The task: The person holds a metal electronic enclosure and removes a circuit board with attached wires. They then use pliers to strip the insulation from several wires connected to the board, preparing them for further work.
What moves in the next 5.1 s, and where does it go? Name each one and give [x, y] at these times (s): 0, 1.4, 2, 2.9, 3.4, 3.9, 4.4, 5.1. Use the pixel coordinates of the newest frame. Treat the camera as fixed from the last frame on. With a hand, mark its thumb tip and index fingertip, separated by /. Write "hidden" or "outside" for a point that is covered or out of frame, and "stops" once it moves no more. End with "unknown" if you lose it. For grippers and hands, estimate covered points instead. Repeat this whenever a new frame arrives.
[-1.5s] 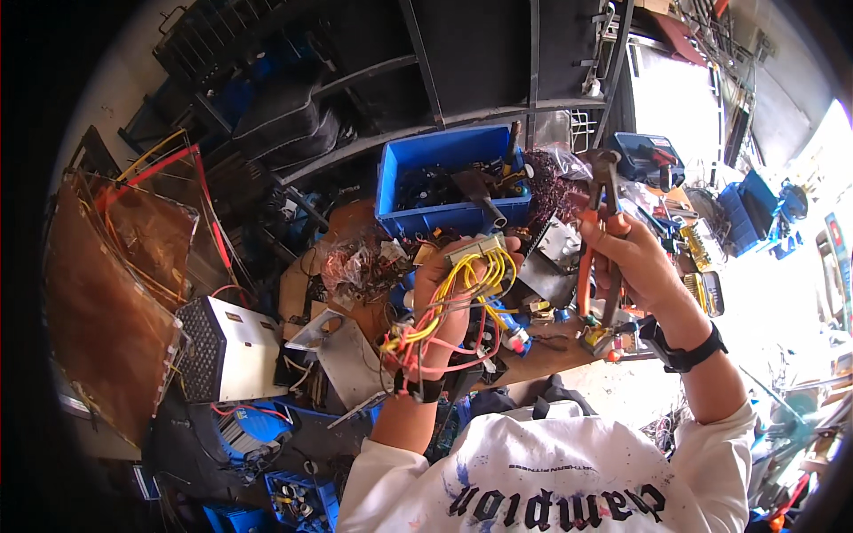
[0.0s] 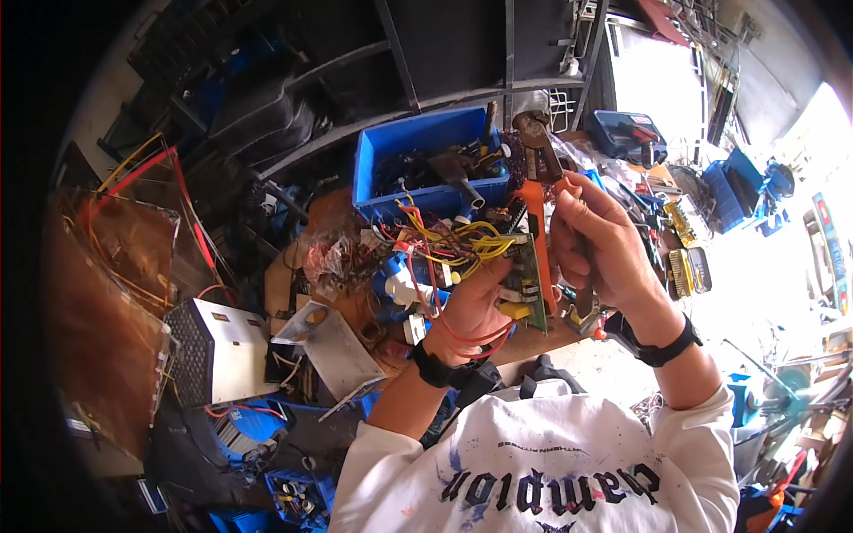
green circuit board with wires: [530, 280] [536, 321] [483, 256] [444, 206] [462, 202] [470, 197] [475, 196] [461, 190]
orange-handled cutting pliers: [549, 193] [571, 224] [613, 199] [545, 280] [540, 285] [544, 287] [546, 276] [530, 263]
left hand: [504, 255]/[542, 248] [531, 294]/[546, 274] [474, 270]/[483, 247] [424, 202]/[440, 165] [442, 199]/[460, 163] [445, 196]/[467, 159] [448, 197]/[471, 161] [443, 196]/[441, 167]
right hand: [564, 196]/[546, 187] [620, 274]/[577, 210] [646, 282]/[613, 199] [562, 329]/[539, 297] [559, 327]/[539, 303] [567, 317]/[557, 307] [562, 321]/[562, 313] [530, 297]/[527, 289]

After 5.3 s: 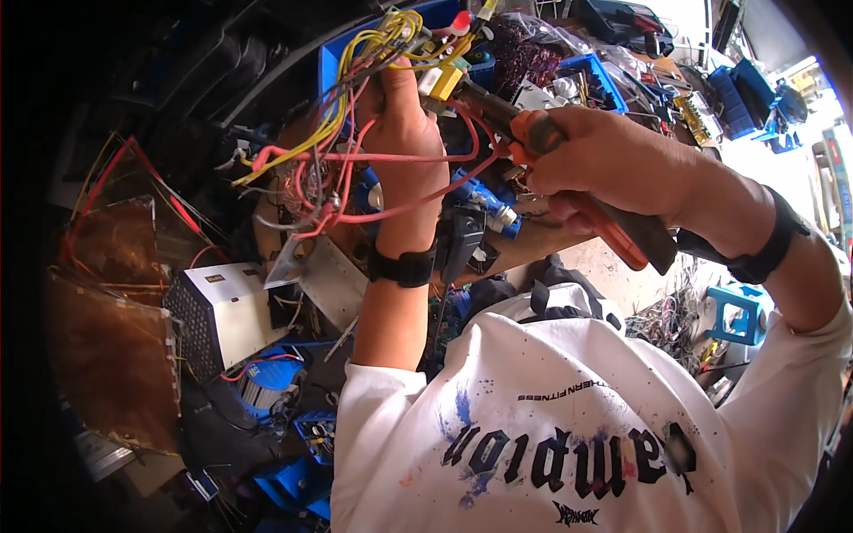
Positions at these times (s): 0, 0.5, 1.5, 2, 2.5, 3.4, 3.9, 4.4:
green circuit board with wires: [429, 64] [424, 68] [440, 102] [504, 81] [548, 88] [408, 112] [346, 154] [404, 91]
orange-handled cutting pliers: [530, 140] [539, 134] [580, 110] [580, 91] [584, 108] [787, 157] [743, 328] [759, 366]
left hand: [407, 81]/[398, 44] [369, 54]/[400, 23] [402, 87]/[445, 74] [444, 55]/[483, 47] [514, 71]/[528, 59] [375, 96]/[383, 90] [329, 142]/[347, 132] [394, 70]/[409, 69]
right hand: [534, 188]/[526, 172] [548, 186]/[530, 165] [573, 119]/[574, 123] [565, 106]/[568, 93] [565, 112]/[579, 95] [774, 160]/[784, 150] [739, 321]/[745, 320] [755, 358]/[760, 364]

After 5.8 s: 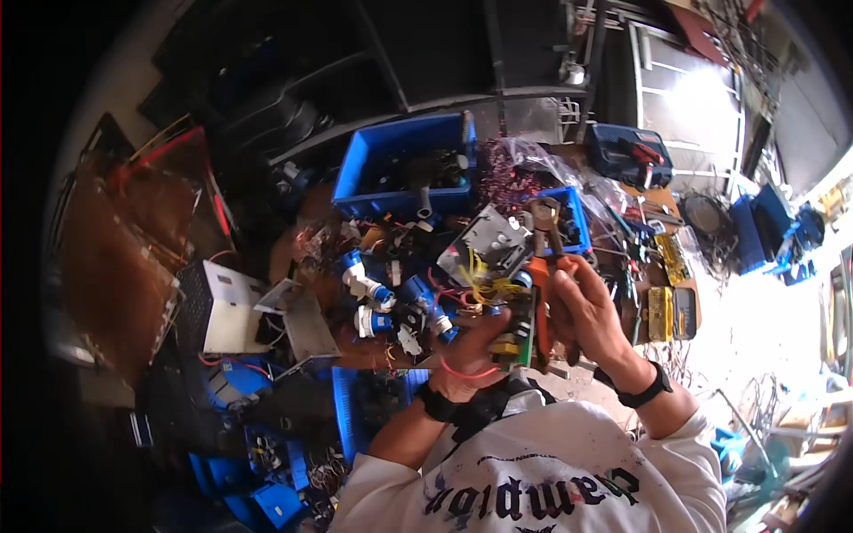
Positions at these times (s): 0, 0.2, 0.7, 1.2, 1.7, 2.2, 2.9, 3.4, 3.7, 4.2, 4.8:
green circuit board with wires: [517, 326] [515, 323] [467, 331] [504, 336] [428, 254] [425, 213] [468, 213] [487, 223] [491, 221] [493, 225] [486, 224]
orange-handled cutting pliers: [550, 266] [556, 261] [537, 261] [554, 262] [580, 279] [546, 305] [531, 310] [535, 309] [536, 308] [535, 311] [528, 309]
left hand: [501, 307]/[533, 306] [494, 303]/[535, 308] [448, 313]/[495, 334] [492, 331]/[507, 303] [422, 266]/[441, 258] [413, 218]/[426, 189] [453, 219]/[464, 200] [472, 228]/[481, 210] stops
right hand: [560, 271]/[554, 271] [564, 264]/[555, 268] [558, 274]/[549, 272] [594, 315]/[526, 245] [610, 351]/[560, 260] [565, 356]/[524, 309] [563, 350]/[522, 320] [567, 335]/[527, 328] [578, 322]/[543, 318] [575, 324]/[534, 330] [555, 325]/[527, 326]

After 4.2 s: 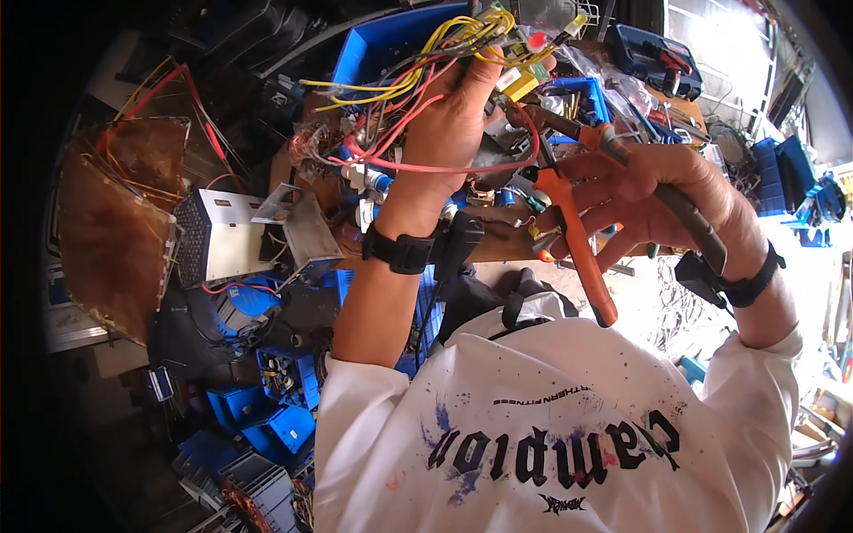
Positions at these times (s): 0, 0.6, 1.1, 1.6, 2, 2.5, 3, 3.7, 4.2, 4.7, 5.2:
green circuit board with wires: [513, 64] [504, 66] [496, 68] [504, 67] [516, 68] [517, 65] [462, 99] [463, 97] [460, 115] [420, 167] [428, 183]
orange-handled cutting pliers: [573, 156] [562, 156] [551, 156] [555, 161] [555, 153] [545, 154] [598, 201] [696, 444] [653, 241] [503, 115] [483, 120]
left hand: [486, 50]/[504, 48] [483, 59]/[497, 52] [485, 67]/[486, 50] [485, 56]/[495, 51] [506, 60]/[513, 60] [503, 57]/[519, 58] [445, 82]/[470, 84] [450, 80]/[477, 90] [436, 90]/[487, 101] [394, 134]/[441, 150] [398, 136]/[457, 159]
right hand: [627, 177]/[571, 183] [600, 178]/[561, 179] [576, 185]/[547, 182] [575, 208]/[543, 180] [561, 183]/[539, 165] [522, 174]/[527, 166] [572, 219]/[580, 191] [698, 435]/[696, 434] [632, 254]/[647, 222] [480, 138]/[493, 108] [467, 132]/[471, 121]

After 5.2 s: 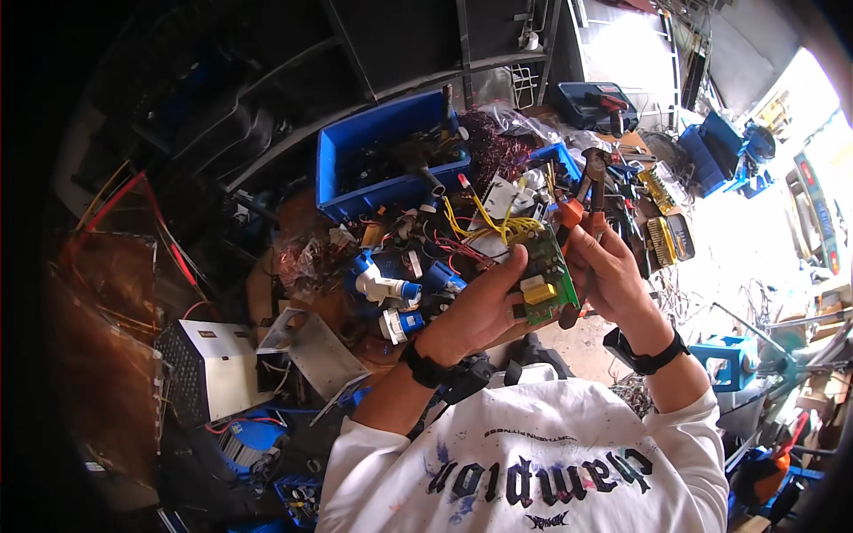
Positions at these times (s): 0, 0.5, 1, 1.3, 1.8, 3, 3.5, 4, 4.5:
green circuit board with wires: [541, 277] [530, 278] [539, 286] [522, 269] [509, 262] [443, 237] [452, 237] [470, 255] [478, 256]
orange-handled cutting pliers: [584, 216] [577, 218] [593, 225] [641, 211] [635, 229] [630, 236] [621, 246] [609, 254] [603, 260]
left hand: [506, 239]/[555, 251] [499, 245]/[541, 255] [532, 268]/[553, 272] [509, 250]/[535, 252] [499, 254]/[513, 246] [454, 264]/[440, 233] [460, 264]/[446, 226] [474, 279]/[470, 241] [471, 282]/[474, 241]
right hand: [578, 227]/[567, 217] [588, 237]/[569, 221] [624, 262]/[557, 208] [658, 264]/[643, 195] [655, 272]/[616, 206] [642, 285]/[610, 217] [630, 317]/[606, 229] [623, 319]/[593, 241] [607, 316]/[597, 246]

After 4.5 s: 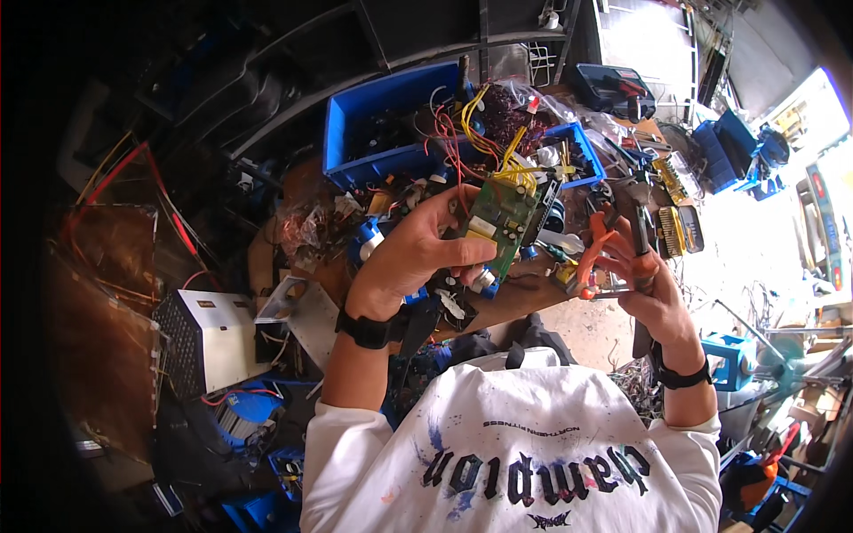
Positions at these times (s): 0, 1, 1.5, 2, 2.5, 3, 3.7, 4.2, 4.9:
green circuit board with wires: [497, 224] [491, 213] [512, 210] [505, 211] [515, 206] [509, 196] [493, 201] [483, 204] [492, 204]
orange-handled cutting pliers: [624, 240] [604, 260] [587, 192] [585, 180] [607, 202] [617, 200] [631, 223] [613, 247] [592, 234]
left hand: [489, 251]/[493, 208] [503, 241]/[481, 190] [525, 252]/[507, 186] [521, 254]/[503, 194] [527, 236]/[504, 179] [526, 221]/[497, 175] [509, 237]/[498, 195] [489, 232]/[476, 187] [473, 226]/[486, 185]
right hand: [624, 299]/[618, 225] [615, 315]/[594, 235] [609, 272]/[564, 171] [610, 260]/[557, 164] [626, 280]/[583, 184] [635, 272]/[615, 174] [666, 260]/[627, 187] [629, 277]/[613, 257] [616, 268]/[575, 230]

